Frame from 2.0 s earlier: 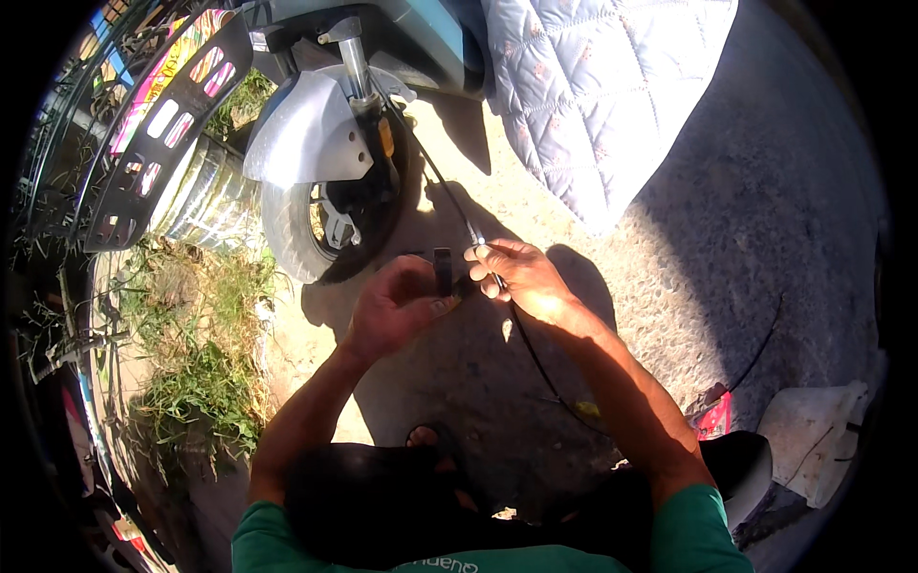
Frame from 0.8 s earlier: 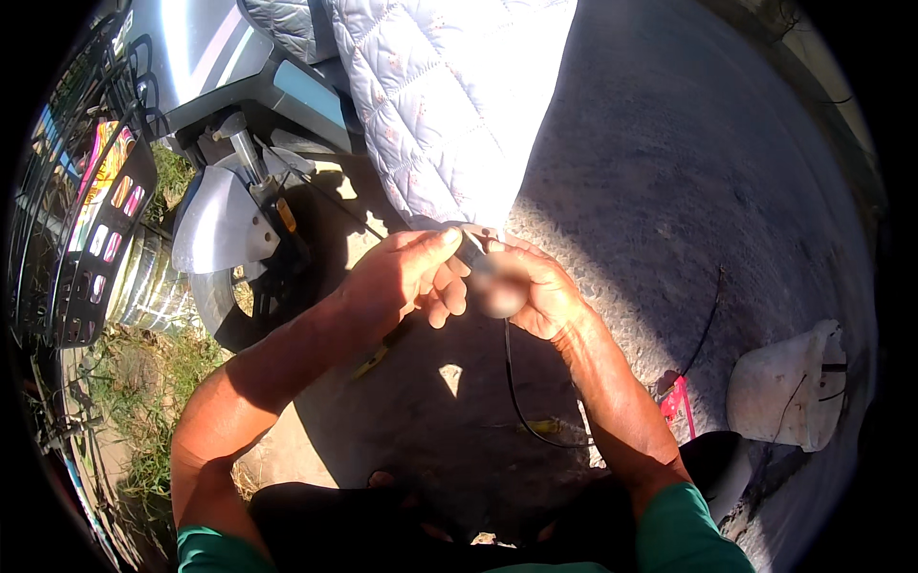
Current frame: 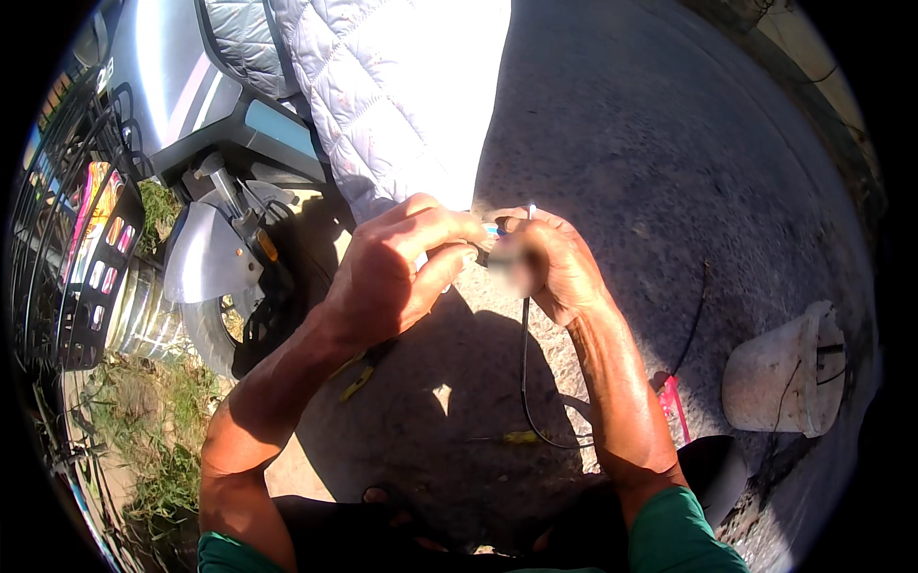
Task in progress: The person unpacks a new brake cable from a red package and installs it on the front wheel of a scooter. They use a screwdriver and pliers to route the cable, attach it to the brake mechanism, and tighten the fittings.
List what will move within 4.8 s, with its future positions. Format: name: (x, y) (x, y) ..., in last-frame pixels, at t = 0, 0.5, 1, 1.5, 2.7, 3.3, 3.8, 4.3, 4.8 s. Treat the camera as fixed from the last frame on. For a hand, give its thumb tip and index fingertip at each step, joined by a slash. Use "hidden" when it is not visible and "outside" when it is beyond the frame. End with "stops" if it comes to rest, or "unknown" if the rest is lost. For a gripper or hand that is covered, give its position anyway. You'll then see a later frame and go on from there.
roll of black electrical tape: (491, 246) (481, 259) (487, 243) (458, 244) (376, 341) (336, 303) (350, 300) (347, 309) (343, 323)
new black brake cable: (524, 390) (515, 395) (511, 393) (503, 393) (447, 418) (449, 411) stops
old black brake cable: (308, 251) (308, 251) (308, 251) (308, 251) (308, 251) (286, 253) (279, 263) (258, 275) (254, 280)
left hand: (459, 254)/(471, 237) (440, 273)/(448, 270) (399, 249)/(401, 236) (429, 259)/(430, 250) (371, 313)/(380, 326) (335, 293)/(338, 288) (345, 283)/(362, 276) (342, 292)/(358, 284) (342, 318)/(349, 301)
right hand: (515, 225)/(501, 228) (493, 241)/(495, 251) (506, 233)/(497, 237) (479, 236)/(471, 233) (388, 338)/(390, 333) (403, 330)/(398, 327) (393, 305)/(390, 301) (378, 315)/(367, 310) (376, 311)/(369, 314)

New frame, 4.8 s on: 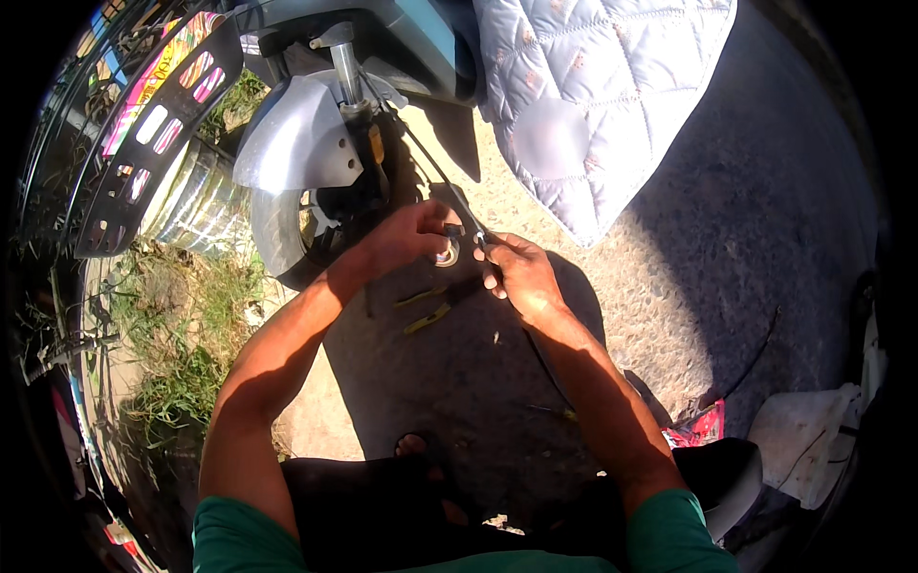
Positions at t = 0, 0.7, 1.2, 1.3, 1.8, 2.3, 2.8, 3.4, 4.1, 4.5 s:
roll of black electrical tape: (445, 251) (453, 251) (457, 252) (457, 251) (456, 253) (454, 255) (462, 252) (495, 213) (473, 226) (474, 229)
new black brake cable: (545, 370) (543, 369) (541, 367) (542, 366) (540, 366) (537, 366) (543, 367) (506, 268) (497, 285) (536, 347)
old black brake cable: (430, 162) (435, 164) (429, 161) (431, 162) (431, 164) (429, 165) (433, 162) (414, 153) (412, 153) (430, 174)
left hand: (446, 245)/(456, 228) (458, 250)/(463, 244) (469, 250)/(474, 243) (467, 245)/(471, 239) (469, 238)/(471, 239) (470, 237)/(469, 243) (465, 251)/(467, 239) (489, 217)/(497, 193) (472, 206)/(472, 199) (465, 249)/(464, 249)
right hand: (490, 247)/(478, 248) (489, 243)/(479, 238) (486, 245)/(486, 242) (486, 245)/(486, 241) (483, 244)/(483, 243) (485, 237)/(478, 234) (485, 242)/(485, 227) (477, 248)/(477, 242) stops

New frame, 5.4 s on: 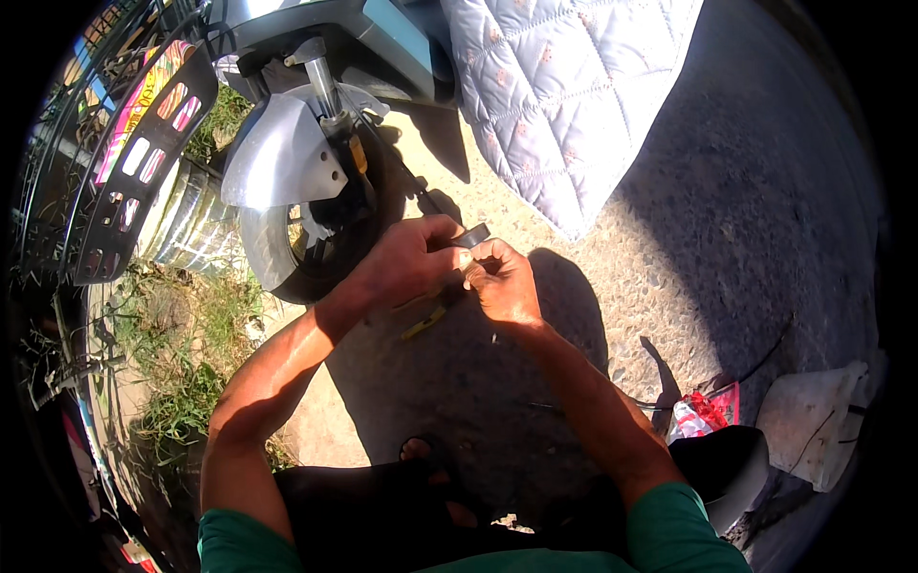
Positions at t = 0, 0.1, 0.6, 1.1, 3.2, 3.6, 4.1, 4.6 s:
roll of black electrical tape: (472, 236) (474, 228) (470, 234) (465, 232) (449, 265) (449, 276) (473, 259) (476, 253)
new black brake cable: (631, 401) (631, 402) (630, 401) (481, 292) (485, 293) (629, 395) stops
old black brake cable: (410, 176) (411, 175) (396, 173) (408, 186) (415, 197) stops
left hand: (460, 254)/(449, 255) (464, 246)/(450, 247) (464, 229)/(460, 222) (445, 245)/(456, 230) (447, 273)/(451, 264) (451, 290)/(445, 283) (463, 272)/(460, 271) (438, 240)/(434, 251)
right hand: (464, 265)/(465, 263) (463, 265)/(464, 263) (460, 259)/(456, 268) (465, 258)/(457, 263) (475, 249)/(466, 273) (465, 271)/(463, 275) (464, 279)/(467, 280) (469, 260)/(467, 275)

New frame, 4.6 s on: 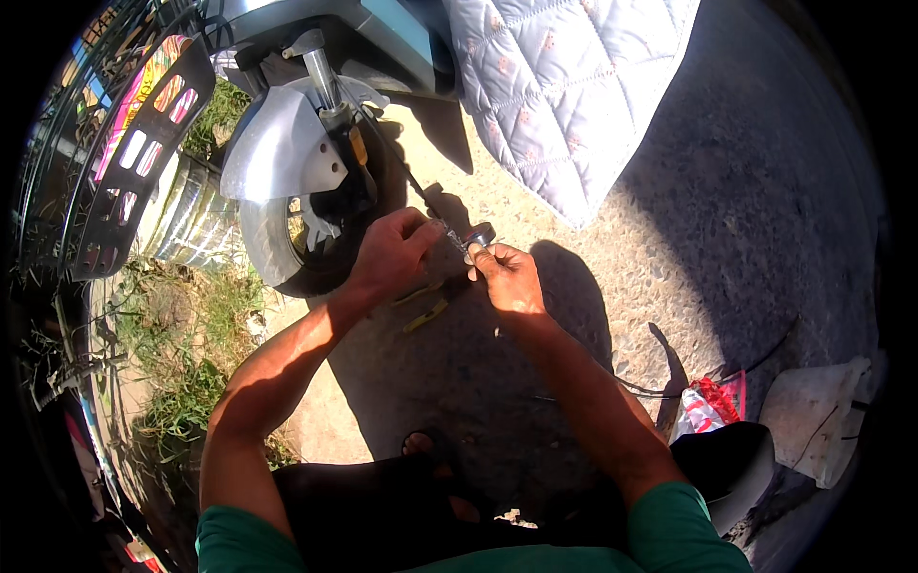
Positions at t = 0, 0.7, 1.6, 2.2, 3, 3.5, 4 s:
roll of black electrical tape: (478, 244) (447, 255) (471, 224) (460, 258) (472, 227) (473, 217) (455, 241)
new black brake cable: (634, 388) (652, 393) (624, 376) (488, 275) (624, 371) (628, 375) (647, 383)
old black brake cable: (417, 188) (420, 177) (406, 173) (417, 189) (414, 183) (410, 171) (406, 175)
left hand: (438, 231)/(435, 243) (446, 269)/(445, 268) (466, 222)/(453, 235) (458, 258)/(462, 255) (459, 233)/(463, 239) (434, 226)/(436, 227) (451, 252)/(454, 245)
right hand: (470, 251)/(469, 266) (483, 242)/(481, 259) (462, 249)/(465, 263) (471, 237)/(470, 257) (468, 247)/(469, 254) (472, 233)/(473, 254) (472, 233)/(474, 252)

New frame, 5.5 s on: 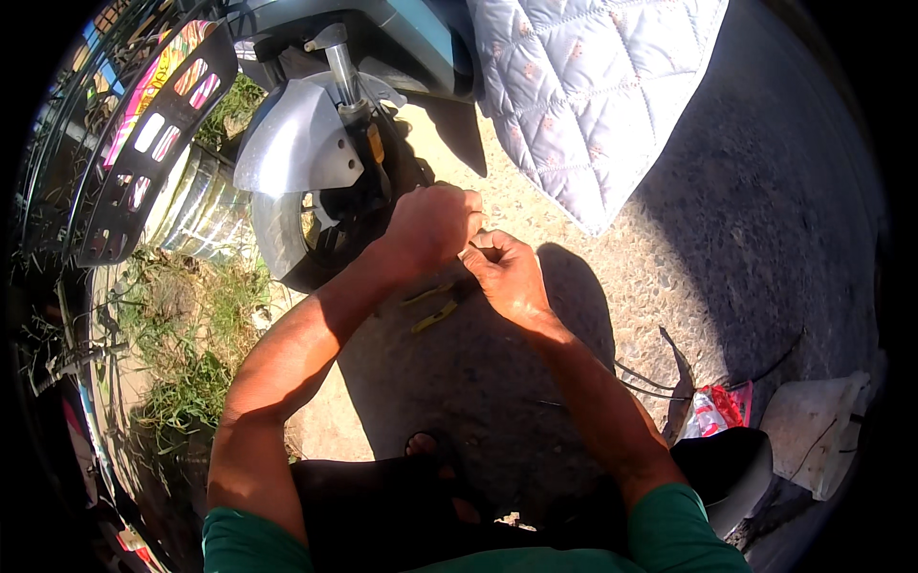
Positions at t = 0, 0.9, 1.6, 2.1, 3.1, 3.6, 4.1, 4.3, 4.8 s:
roll of black electrical tape: (472, 229) (472, 229) (478, 224) (478, 214) (458, 240) (460, 258) (478, 250) (481, 246) (468, 240)
new black brake cable: (631, 375) (659, 388) (606, 356) (618, 367) (630, 368) (601, 354) (601, 363) (605, 365) (585, 358)
old black brake cable: (413, 158) (428, 164) (422, 163) (410, 149) (419, 169) (426, 187) (430, 182) (429, 183) (421, 188)
left hand: (478, 213)/(467, 212) (464, 241)/(472, 229) (470, 228)/(467, 227) (474, 204)/(462, 201) (461, 235)/(475, 224) (471, 262)/(452, 255) (466, 253)/(453, 263) (464, 259)/(451, 263) (463, 234)/(450, 239)
right hand: (469, 247)/(469, 253) (482, 231)/(487, 248) (476, 243)/(482, 246) (467, 253)/(471, 253) (475, 253)/(472, 253) (474, 256)/(481, 255) (469, 254)/(481, 260) (469, 257)/(481, 266) (459, 266)/(462, 266)

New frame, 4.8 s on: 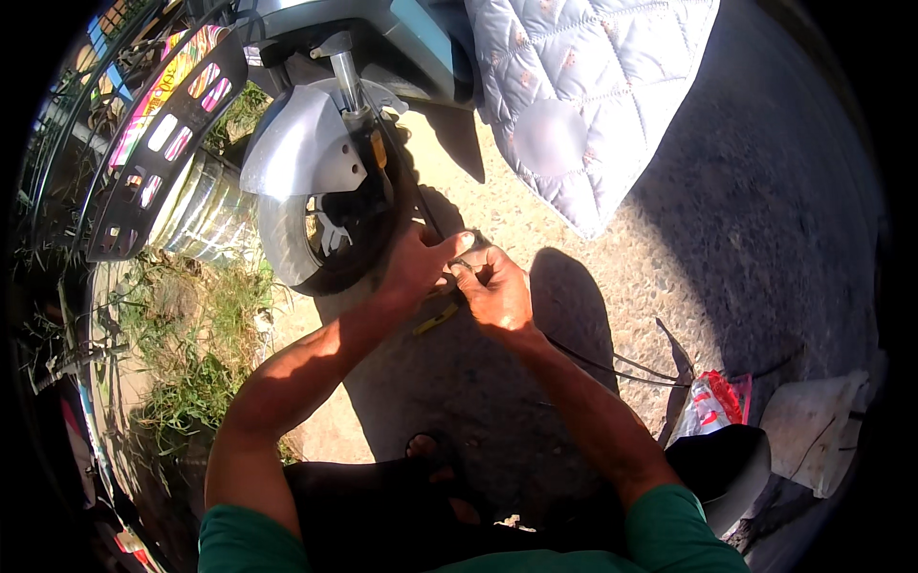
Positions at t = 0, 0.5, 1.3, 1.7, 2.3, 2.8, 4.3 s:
roll of black electrical tape: (466, 244) (454, 263) (456, 276) (451, 274) hidden hidden (437, 322)
new black brake cable: (581, 358) (610, 376) (643, 379) (653, 377) (625, 356) (659, 374) (568, 326)
left hand: (462, 238)/(448, 243) (459, 248)/(471, 241) (459, 269)/(454, 264) (463, 276)/(445, 270) (535, 445)/(530, 414) (455, 333)/(457, 310) (441, 190)/(441, 203)
right hand: (457, 269)/(461, 269) (459, 267)/(461, 270) (461, 242)/(455, 247) (448, 247)/(441, 256) (443, 246)/(451, 255) (458, 246)/(460, 255) (512, 289)/(510, 290)

